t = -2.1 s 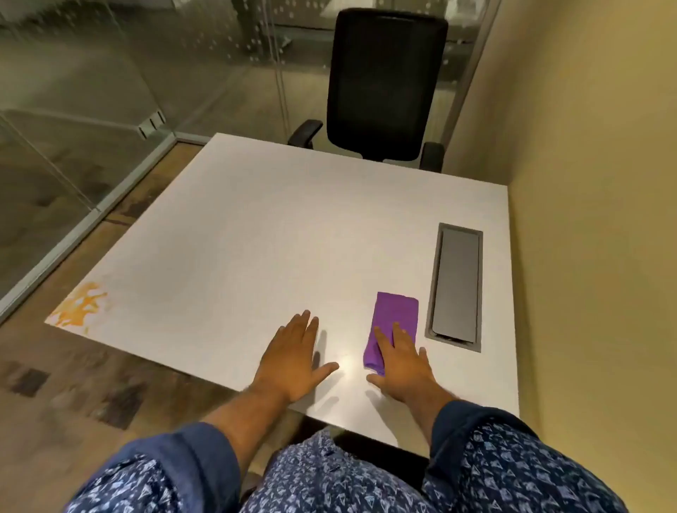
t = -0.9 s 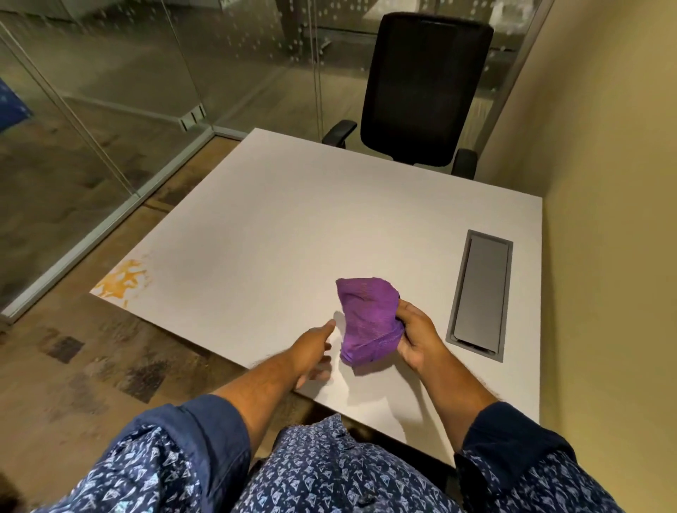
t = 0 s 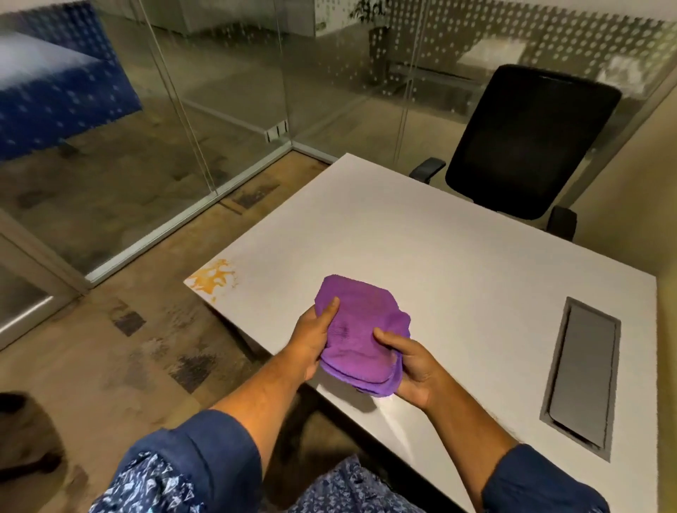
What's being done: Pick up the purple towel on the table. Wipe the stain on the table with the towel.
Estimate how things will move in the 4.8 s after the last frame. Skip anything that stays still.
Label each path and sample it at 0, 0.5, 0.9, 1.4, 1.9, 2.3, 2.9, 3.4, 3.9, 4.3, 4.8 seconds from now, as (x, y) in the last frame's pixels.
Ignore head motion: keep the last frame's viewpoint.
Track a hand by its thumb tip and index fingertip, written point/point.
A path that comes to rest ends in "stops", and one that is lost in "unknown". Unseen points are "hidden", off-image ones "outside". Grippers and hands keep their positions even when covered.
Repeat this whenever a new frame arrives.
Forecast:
purple towel: (360, 332) (246, 295) (247, 281) (264, 243) (268, 243) (274, 272) (258, 283) (255, 284) (247, 282) (256, 253) (204, 283)
left hand: (334, 299)/(341, 303) (207, 296)/(209, 290) (172, 284)/(175, 282) (177, 219)/(180, 220) (229, 220)/(234, 219) (244, 224)/(250, 224) (268, 244)/(285, 238) (266, 240)/(281, 238) (271, 240)/(286, 241) (271, 238)/(286, 241) (277, 237)/(289, 239)
right hand: (365, 333)/(350, 326) (248, 287)/(247, 289) (242, 275)/(242, 272) (251, 260)/(255, 242) (253, 263)/(247, 253) (240, 282)/(257, 280) (228, 281)/(255, 278) (228, 280)/(250, 280) (219, 268)/(247, 278) (230, 247)/(251, 242) (180, 270)/(206, 277)

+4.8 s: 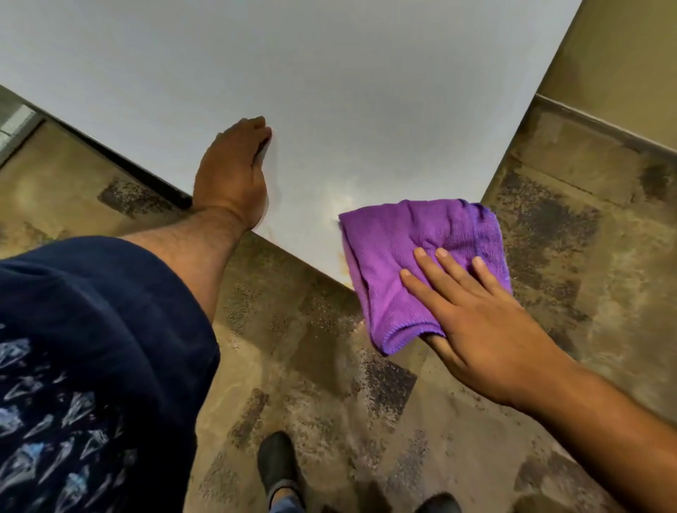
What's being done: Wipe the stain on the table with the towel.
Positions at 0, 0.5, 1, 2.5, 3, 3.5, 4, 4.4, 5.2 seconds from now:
purple towel: (421, 264) (302, 203) (360, 267) (391, 274) (409, 217) (396, 278) (530, 363) (499, 361) (482, 221)
left hand: (259, 150)/(263, 130) (267, 152)/(266, 135) (255, 152)/(263, 133) (257, 158)/(264, 136) (307, 174)/(292, 136) (299, 173)/(296, 144) (321, 181)/(312, 156) (327, 182)/(319, 150) (327, 178)/(322, 147)
right hand: (415, 324)/(405, 265) (261, 269)/(270, 212) (376, 336)/(362, 301) (379, 308)/(375, 269) (367, 224)/(373, 185) (378, 318)/(362, 280) (543, 377)/(549, 351) (503, 376)/(510, 359) (464, 245)/(476, 214)

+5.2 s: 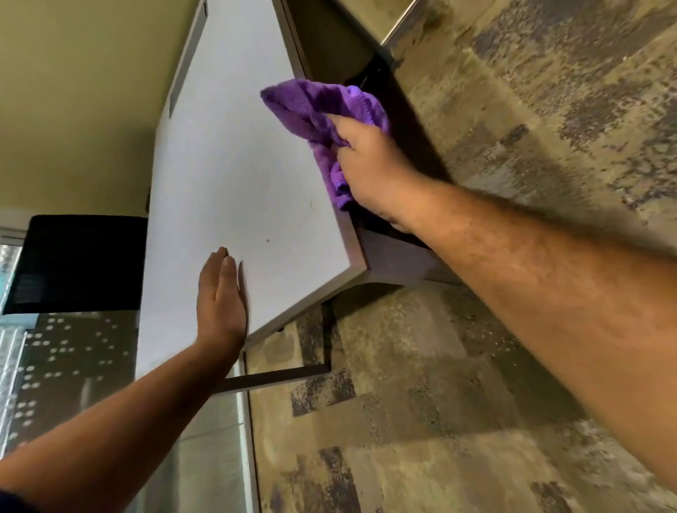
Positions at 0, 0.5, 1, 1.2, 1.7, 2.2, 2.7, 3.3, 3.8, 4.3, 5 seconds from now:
purple towel: (326, 125) (383, 235) (399, 184) (332, 143) (345, 187) (412, 245) (343, 295) (252, 329) (315, 242) (241, 325) (306, 247)
left hand: (224, 260)/(219, 248) (228, 262)/(222, 248) (233, 261)/(223, 245) (233, 260)/(221, 244) (232, 260)/(220, 245) (233, 269)/(245, 270) (214, 285)/(224, 260) (223, 294)/(235, 270) (213, 288)/(222, 260) (214, 294)/(226, 298) (213, 281)/(216, 257)
right hand: (348, 153)/(320, 129) (408, 282)/(363, 250) (396, 221)/(372, 179) (354, 173)/(320, 126) (384, 225)/(334, 188) (400, 306)/(395, 251) (329, 327)/(326, 291) (246, 357)/(235, 326) (316, 264)/(316, 233) (238, 368)/(214, 342) (273, 270)/(290, 246)

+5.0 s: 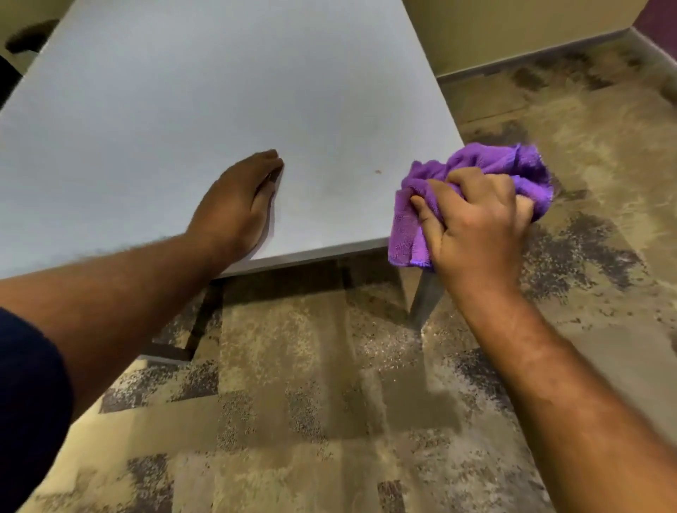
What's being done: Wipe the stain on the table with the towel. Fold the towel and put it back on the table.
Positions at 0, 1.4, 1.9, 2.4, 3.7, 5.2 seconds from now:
purple towel: (471, 190) (379, 174) (410, 115) (514, 154) outside outside
left hand: (271, 181)/(277, 160) (267, 171)/(264, 149) (382, 275)/(340, 240) (423, 263)/(392, 281) outside outside
right hand: (419, 196)/(428, 185) (382, 216)/(338, 215) (397, 142)/(358, 140) (502, 134)/(453, 128) outside outside

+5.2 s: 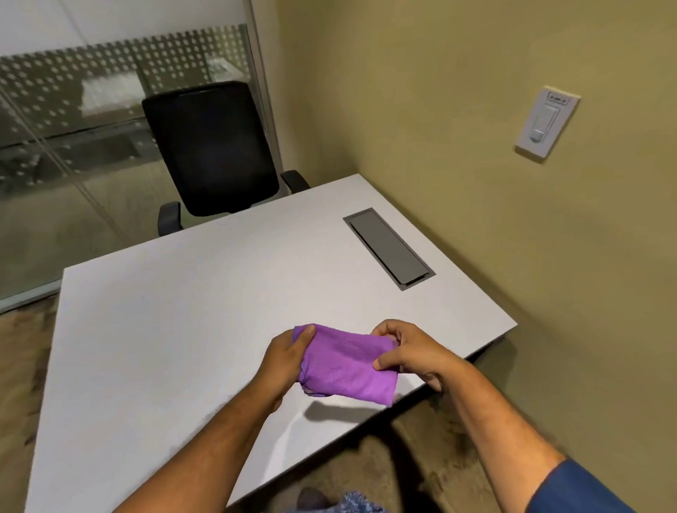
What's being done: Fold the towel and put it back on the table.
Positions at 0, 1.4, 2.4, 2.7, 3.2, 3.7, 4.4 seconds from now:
purple towel: (346, 364) (400, 285) (404, 303) (407, 295) (417, 287) (400, 288) (406, 289)
left hand: (315, 323)/(325, 329) (369, 304)/(366, 311) (406, 314)/(401, 313) (422, 303)/(386, 282) (406, 295)/(399, 289) (406, 289)/(385, 293) (410, 303)/(380, 281)
right hand: (377, 366)/(372, 341) (417, 305)/(398, 278) (427, 304)/(403, 296) (426, 305)/(403, 288) (421, 287)/(419, 277) (408, 288)/(404, 275) (411, 278)/(412, 264)

